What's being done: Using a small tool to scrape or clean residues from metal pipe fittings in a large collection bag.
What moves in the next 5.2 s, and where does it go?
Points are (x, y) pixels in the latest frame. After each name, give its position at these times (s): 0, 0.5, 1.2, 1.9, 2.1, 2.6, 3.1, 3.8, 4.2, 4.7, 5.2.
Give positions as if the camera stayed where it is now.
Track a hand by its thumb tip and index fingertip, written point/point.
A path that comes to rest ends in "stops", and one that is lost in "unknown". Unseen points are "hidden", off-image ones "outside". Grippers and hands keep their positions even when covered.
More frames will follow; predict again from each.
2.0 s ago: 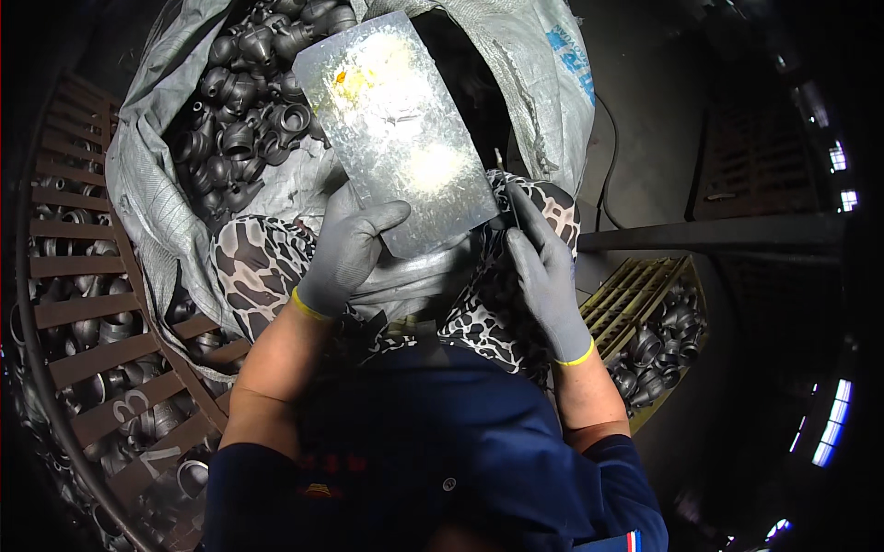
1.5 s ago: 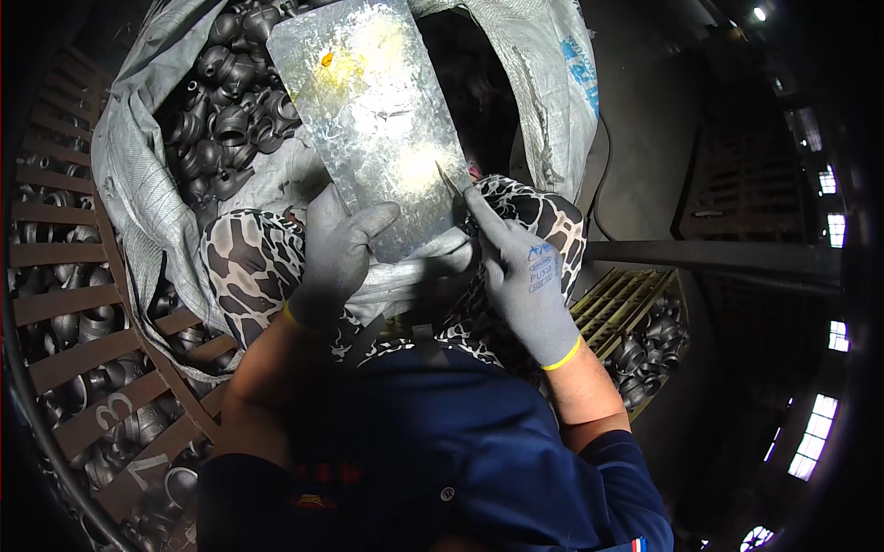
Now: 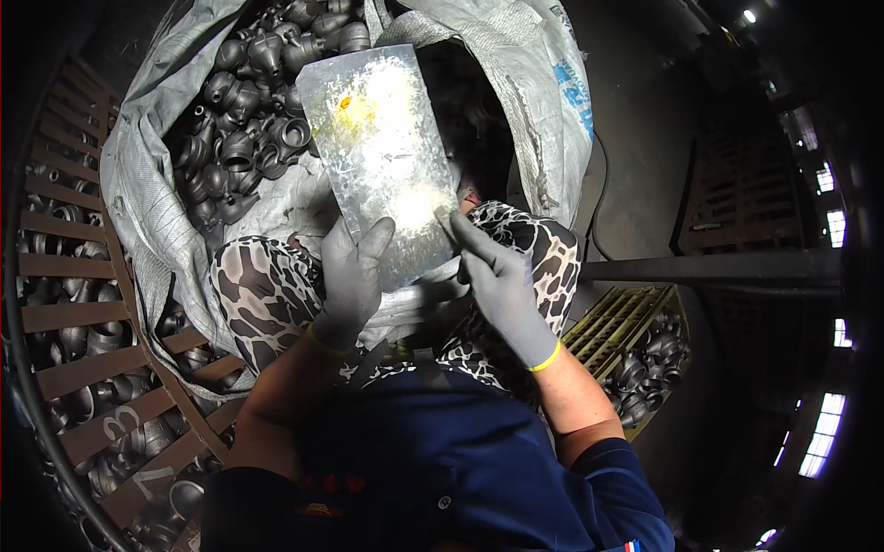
rectangular metal plate with putty: (383, 163) (388, 163) (403, 171) (429, 178) (441, 175) (517, 225) (516, 226) (518, 225) (515, 228) (519, 242) (510, 235)
thin metal scraper blade: (449, 228) (448, 230) (467, 245) (466, 253) (594, 225) (524, 234) (564, 286) (560, 256) (537, 239) (574, 274) (545, 260)
left hand: (388, 219)/(387, 185) (390, 226)/(388, 196) (394, 217)/(395, 187) (421, 223)/(421, 193) (445, 241)/(449, 206) (507, 279)/(510, 246) (518, 285)/(523, 260) (520, 291)/(526, 263) (513, 287)/(517, 259) (507, 293)/(519, 267) (510, 298)/(523, 269)
right hand: (468, 258)/(454, 219) (466, 255)/(453, 220) (492, 262)/(478, 225) (506, 267)/(491, 236) (589, 252)/(590, 224) (527, 257)/(524, 239) (578, 312)/(579, 283) (569, 279)/(572, 256) (543, 246)/(533, 252) (572, 300)/(573, 282) (562, 294)/(559, 264)

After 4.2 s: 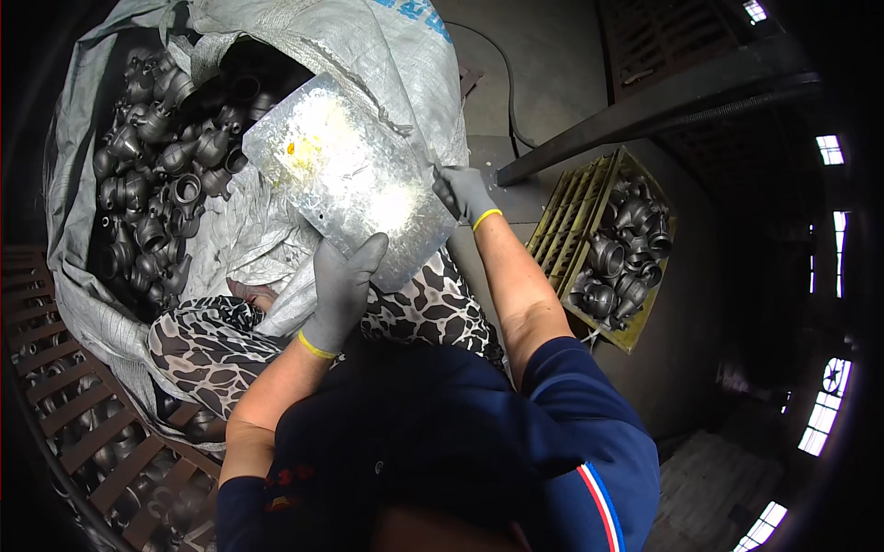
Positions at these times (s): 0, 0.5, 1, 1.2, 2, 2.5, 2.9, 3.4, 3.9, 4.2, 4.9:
rectangular metal plate with putty: (352, 179) (360, 191) (354, 188) (354, 188) (348, 194) (352, 194) (305, 193) (293, 198) stops
thin metal scraper blade: (432, 164) (484, 182) (395, 195) (389, 191) (411, 217) (416, 213) (382, 173) (259, 163) (261, 168) (261, 171) (273, 173)
left hand: (376, 239)/(374, 207) (368, 249)/(378, 214) (382, 250)/(387, 213) (384, 250)/(387, 212) (367, 245)/(373, 208) (369, 245)/(375, 206) (323, 257)/(326, 206) (311, 269)/(312, 228) (317, 269)/(317, 233) stops
right hand: (441, 169)/(435, 179) (494, 209)/(487, 190) (433, 220)/(413, 191) (432, 217)/(408, 187) (454, 231)/(430, 212) (453, 237)/(430, 213) (424, 199)/(398, 165) (322, 176)/(281, 152) (318, 178)/(279, 155) (319, 179)/(280, 157) (327, 175)/(294, 156)

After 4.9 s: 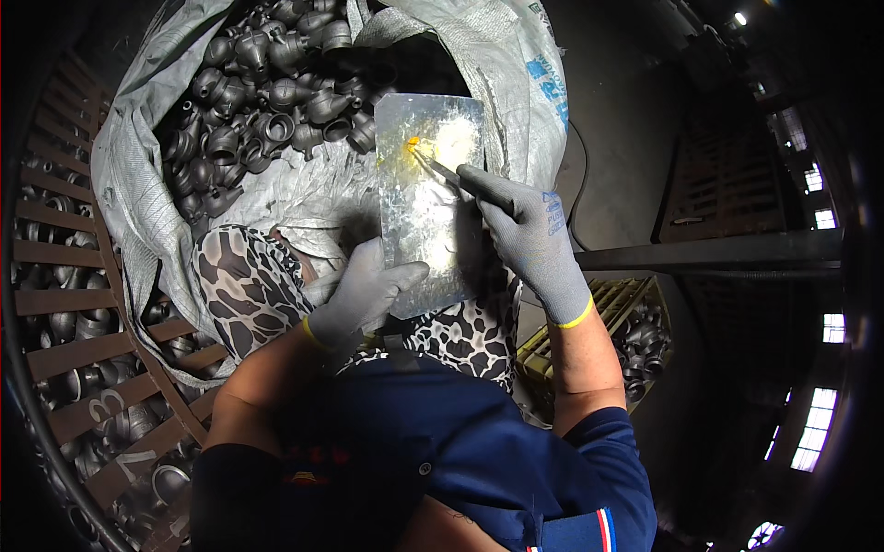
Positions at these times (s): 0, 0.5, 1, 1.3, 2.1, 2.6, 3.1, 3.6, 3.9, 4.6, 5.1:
rectangular metal plate with putty: (431, 203) (431, 203) (405, 191) (406, 192) (403, 196) (402, 198) (404, 200) stops
thin metal scraper blade: (442, 171) (439, 173) (450, 224) (451, 235) (457, 234) (449, 243) (442, 243) (447, 236) (445, 237) (452, 243) (443, 248)
left hand: (422, 268)/(432, 241) (421, 269)/(431, 239) (407, 251)/(425, 211) (404, 245)/(420, 201) unknown
right hand: (487, 201)/(467, 170) (484, 203)/(464, 172) (500, 251)/(482, 218) (495, 266)/(478, 237) (493, 266)/(476, 235) (492, 266)/(474, 237) (488, 269)/(467, 240) (487, 266)/(468, 236) (486, 270)/(465, 239) (492, 269)/(473, 238) (491, 272)/(469, 245)

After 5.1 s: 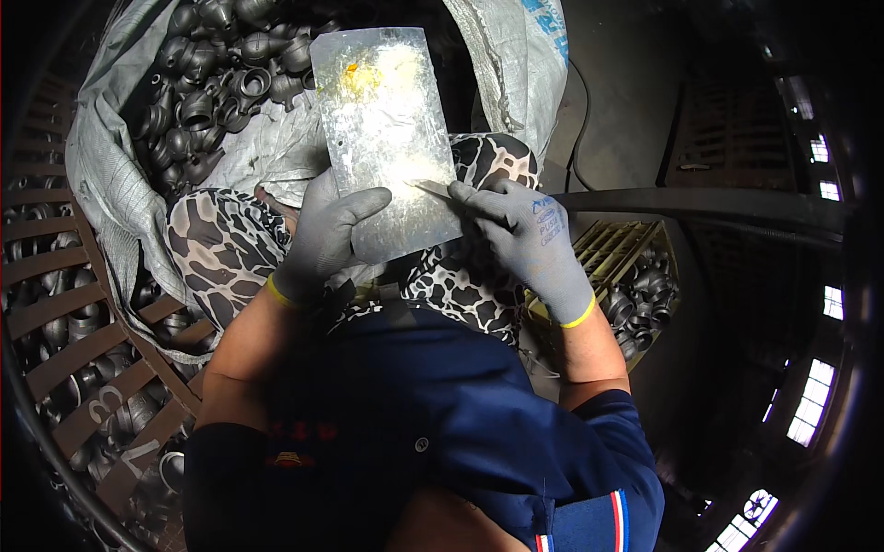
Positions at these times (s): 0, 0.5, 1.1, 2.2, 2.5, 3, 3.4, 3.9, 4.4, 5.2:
rectangular metal plate with putty: (387, 142) (389, 144) (392, 147) (379, 150) (379, 146) (382, 131) (378, 139) (377, 140) (381, 129) (572, 174)
thin metal scraper blade: (434, 188) (436, 180) (439, 174) (438, 191) (448, 182) (442, 170) (441, 173) (435, 173) (461, 150) (597, 201)
right hand: (489, 213)/(463, 183) (487, 209)/(463, 180) (486, 211)/(461, 179) (487, 217)/(463, 184) (491, 215)/(472, 184) (494, 204)/(473, 167) (483, 198)/(461, 170) (487, 196)/(458, 164) (501, 195)/(490, 152) (566, 242)/(559, 231)

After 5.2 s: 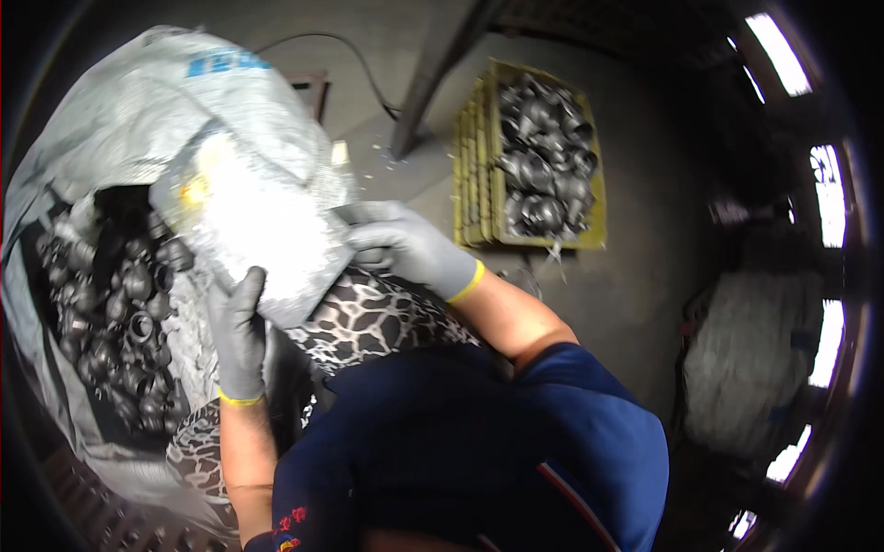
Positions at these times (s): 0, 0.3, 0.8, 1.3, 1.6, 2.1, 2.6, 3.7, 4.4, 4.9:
rectangular metal plate with putty: (256, 225) (283, 110) (266, 110) (248, 103) (238, 110) stops
thin metal scraper blade: (343, 172) (385, 110) (327, 102) (323, 83) (343, 120) (204, 138) (140, 220) (116, 234) (113, 326) (110, 342)
gray cast metal pipe fitting: hidden (141, 274) (141, 274) (141, 274) (141, 274) (144, 278) (135, 309) (117, 319) (108, 366) (106, 369)
left hand: (250, 271)/(242, 238) (161, 313)/(163, 284) (119, 375)/(118, 353) (117, 368)/(116, 353) (148, 377)/(148, 370) (137, 286)/(126, 277) (131, 324)/(129, 311) (111, 363)/(99, 334) (121, 372)/(112, 354) (120, 371)/(100, 359)
right hand: (353, 239)/(343, 235) (372, 146)/(367, 139) (323, 124)/(323, 122) (316, 111)/(315, 108) (332, 111)/(331, 113) (204, 172)/(214, 148) (157, 258)/(156, 238) (122, 260)/(123, 271) (145, 316)/(115, 315) (142, 332)/(111, 334)

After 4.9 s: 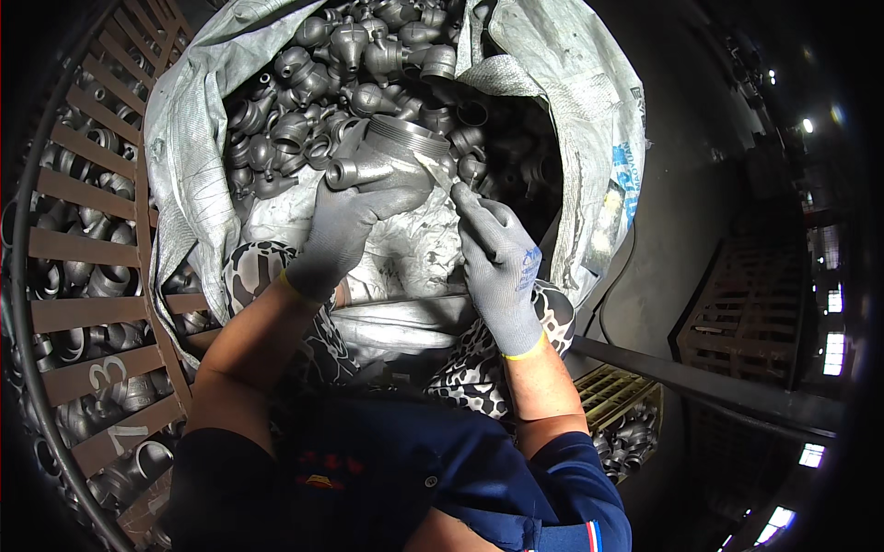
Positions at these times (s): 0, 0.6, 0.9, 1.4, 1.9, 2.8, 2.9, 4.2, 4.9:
thin metal scraper blade: (438, 174) (434, 172) (431, 176) (429, 175) (460, 166) (496, 172) (508, 173) (523, 184) (526, 182)
gray cast metal pipe fitting: (395, 161) (392, 161) (392, 163) (395, 166) (399, 171) (415, 194) (417, 193) (416, 179) (416, 177)
left hand: (415, 200)/(414, 156) (412, 197)/(400, 136) (412, 200)/(398, 140) (412, 214)/(416, 172) (411, 208)/(420, 178) (430, 234)/(423, 181) (428, 237)/(438, 211) (368, 141)/(377, 116) (366, 141)/(379, 136)
right hand: (464, 228)/(458, 184) (461, 228)/(454, 188) (462, 231)/(451, 190) (458, 230)/(451, 187) (467, 224)/(467, 182) (443, 208)/(443, 190) (447, 209)/(445, 185) (477, 197)/(461, 196) (481, 203)/(467, 184)

